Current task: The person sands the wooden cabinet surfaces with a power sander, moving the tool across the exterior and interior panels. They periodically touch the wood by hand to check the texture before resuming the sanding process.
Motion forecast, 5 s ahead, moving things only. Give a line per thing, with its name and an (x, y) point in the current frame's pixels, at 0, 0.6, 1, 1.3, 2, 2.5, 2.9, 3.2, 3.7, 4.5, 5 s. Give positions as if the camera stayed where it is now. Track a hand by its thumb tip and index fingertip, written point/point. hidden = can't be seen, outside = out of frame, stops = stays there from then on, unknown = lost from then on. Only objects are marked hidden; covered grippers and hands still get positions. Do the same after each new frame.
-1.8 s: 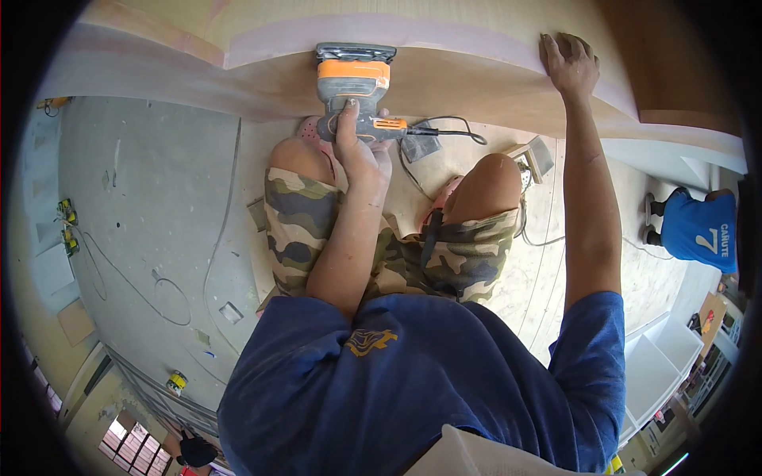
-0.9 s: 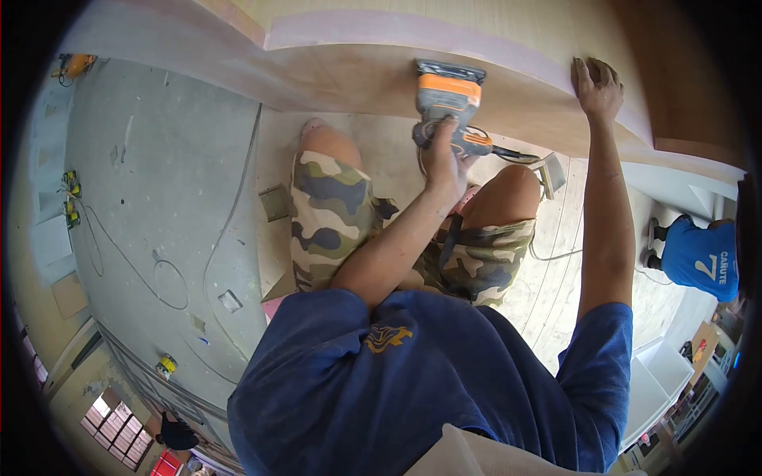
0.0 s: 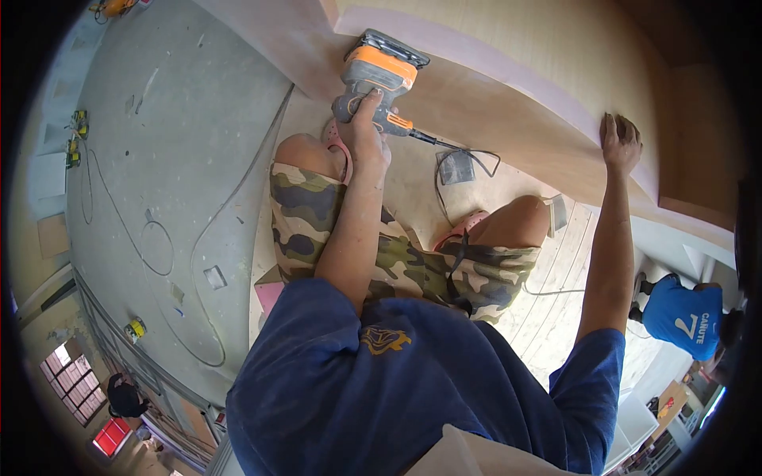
grey and orange power sander: (377, 79) (265, 37) (268, 17) (319, 54) (338, 73) (278, 55) (359, 75) (337, 81) (325, 64) (315, 49) outside
left hand: (378, 94)/(369, 92) (276, 57)/(221, 74) (302, 46)/(189, 68) (345, 76)/(264, 86) (343, 85)/(304, 99) (287, 65)/(246, 87) (375, 105)/(314, 97) (361, 106)/(303, 100) (347, 92)/(278, 89) (342, 85)/(260, 79) (257, 24)/(99, 63)
right hand: (607, 117)/(620, 116) (624, 138)/(636, 136) (635, 144)/(644, 143) stops

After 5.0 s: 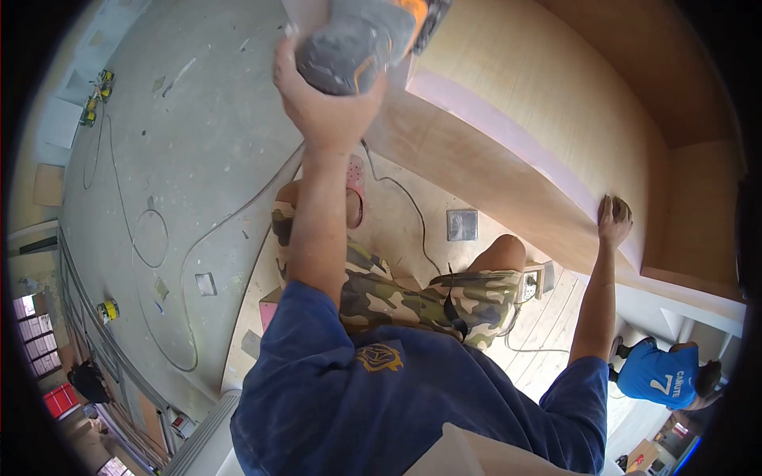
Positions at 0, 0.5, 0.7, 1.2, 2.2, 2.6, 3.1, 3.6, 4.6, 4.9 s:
grey and orange power sander: (371, 31) (389, 77) (388, 90) outside (393, 28) outside (366, 31) (379, 25) (393, 81) (374, 72)
left hand: (379, 68)/(293, 31) (399, 114)/(338, 89) (403, 123)/(340, 99) (333, 18)/(243, 23) (393, 75)/(331, 27) outside (383, 68)/(291, 32) (384, 70)/(298, 32) (388, 101)/(361, 98) (347, 91)/(343, 97)
right hand: (605, 200)/(615, 199) (604, 197)/(615, 196) (607, 197)/(617, 197) (613, 199)/(621, 199) (612, 200)/(622, 201) (614, 204)/(624, 204) (616, 203)/(625, 205) (617, 203)/(625, 204) (498, 197)/(531, 153) (397, 161)/(389, 85)

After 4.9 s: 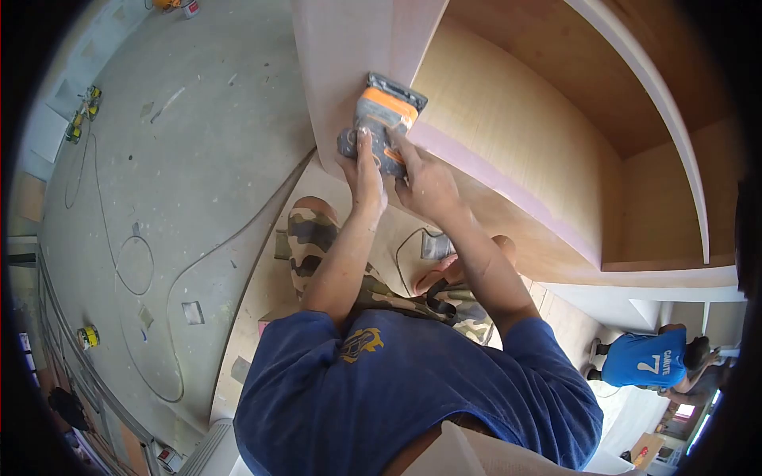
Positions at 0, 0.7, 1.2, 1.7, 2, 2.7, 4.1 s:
grey and orange power sander: (382, 119) (371, 111) (373, 111) (363, 105) (378, 62) (318, 51) (385, 68)
left hand: (364, 132)/(354, 136) (359, 132)/(344, 132) (370, 137)/(343, 132) (353, 129)/(341, 126) (384, 98)/(342, 84) (297, 74)/(292, 71) (371, 102)/(349, 85)
right hand: (397, 182)/(395, 130) (377, 163)/(366, 112) (375, 160)/(366, 111) (374, 157)/(356, 102) (386, 129)/(392, 54) (330, 112)/(320, 43) (395, 136)/(396, 61)

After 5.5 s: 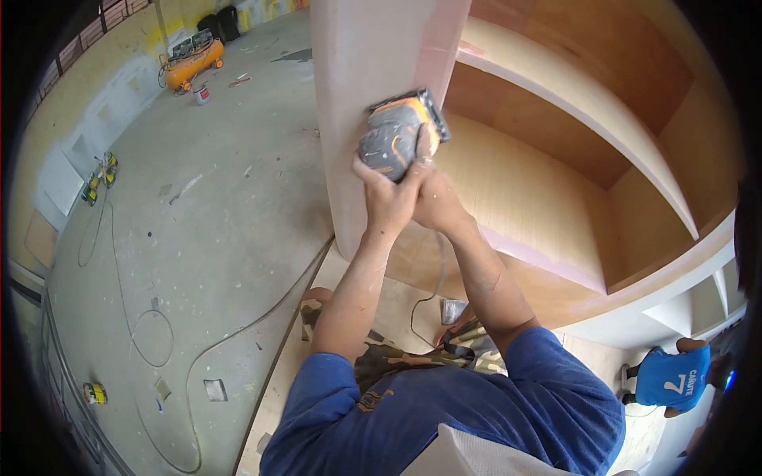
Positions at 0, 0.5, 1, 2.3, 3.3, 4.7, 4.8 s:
grey and orange power sander: (401, 133) (400, 48) (385, 197) (367, 230) (361, 241) (359, 224) (359, 215)
left hand: (432, 163)/(368, 139) (413, 55)/(346, 13) (386, 212)/(345, 215) (369, 237)/(354, 244) (366, 251)/(348, 254) (364, 243)/(341, 232) (366, 235)/(341, 222)
right hand: (402, 185)/(434, 124) (633, 121)/(645, 102) (628, 123)/(635, 109) (648, 132)/(645, 123) unknown

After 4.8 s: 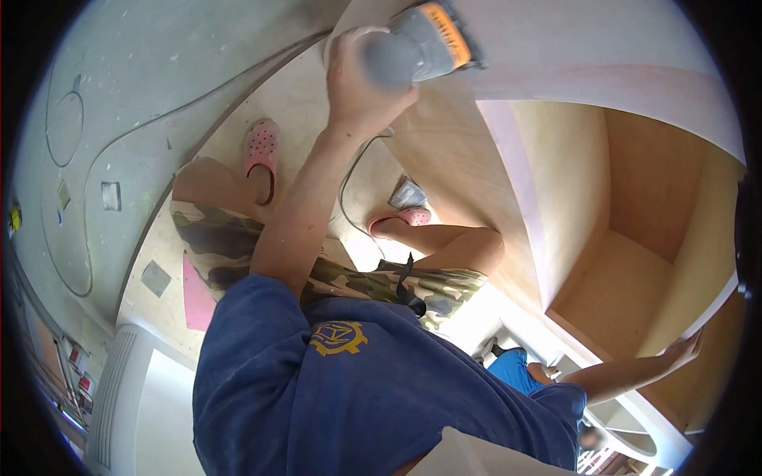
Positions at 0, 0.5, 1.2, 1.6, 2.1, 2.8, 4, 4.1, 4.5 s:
grey and orange power sander: (421, 45) (386, 87) (383, 22) (411, 79) (399, 74) (425, 55) (493, 36) (524, 26) (516, 103)
left hand: (405, 83)/(381, 35) (382, 115)/(354, 85) (381, 52)/(341, 17) (404, 108)/(368, 73) (396, 103)/(361, 72) (415, 87)/(376, 44) (462, 76)/(444, 0) (487, 65)/outside (484, 133)/(501, 89)

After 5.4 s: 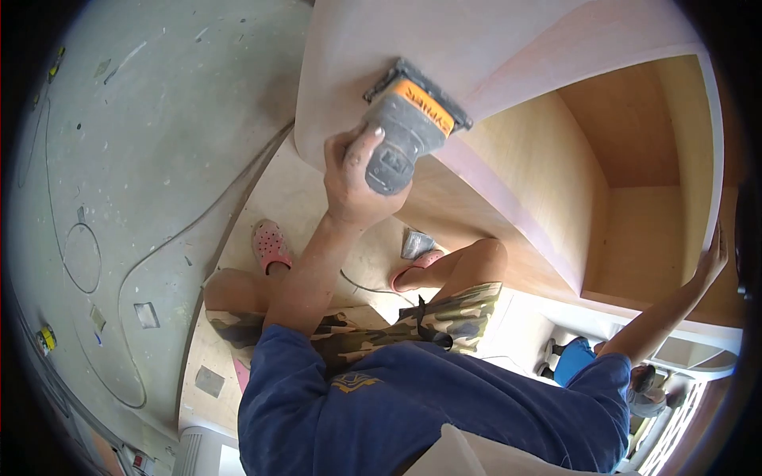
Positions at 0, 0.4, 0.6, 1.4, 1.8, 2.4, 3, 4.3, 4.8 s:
grey and orange power sander: (407, 125) (402, 16) (388, 69) outside (359, 93) hidden (416, 70) (557, 7) (352, 111)
left hand: (400, 164)/(376, 127) (410, 53)/outside (388, 118)/(335, 58) outside (367, 128)/(299, 88) unknown
right hand: (717, 228)/(718, 218) (714, 221)/(718, 208) (715, 221)/(719, 209) (716, 213)/(719, 203) (719, 208)/(719, 200) (723, 203)/(724, 197) (721, 201)/(722, 194) (718, 204)/(722, 195) (715, 209)/(720, 197)

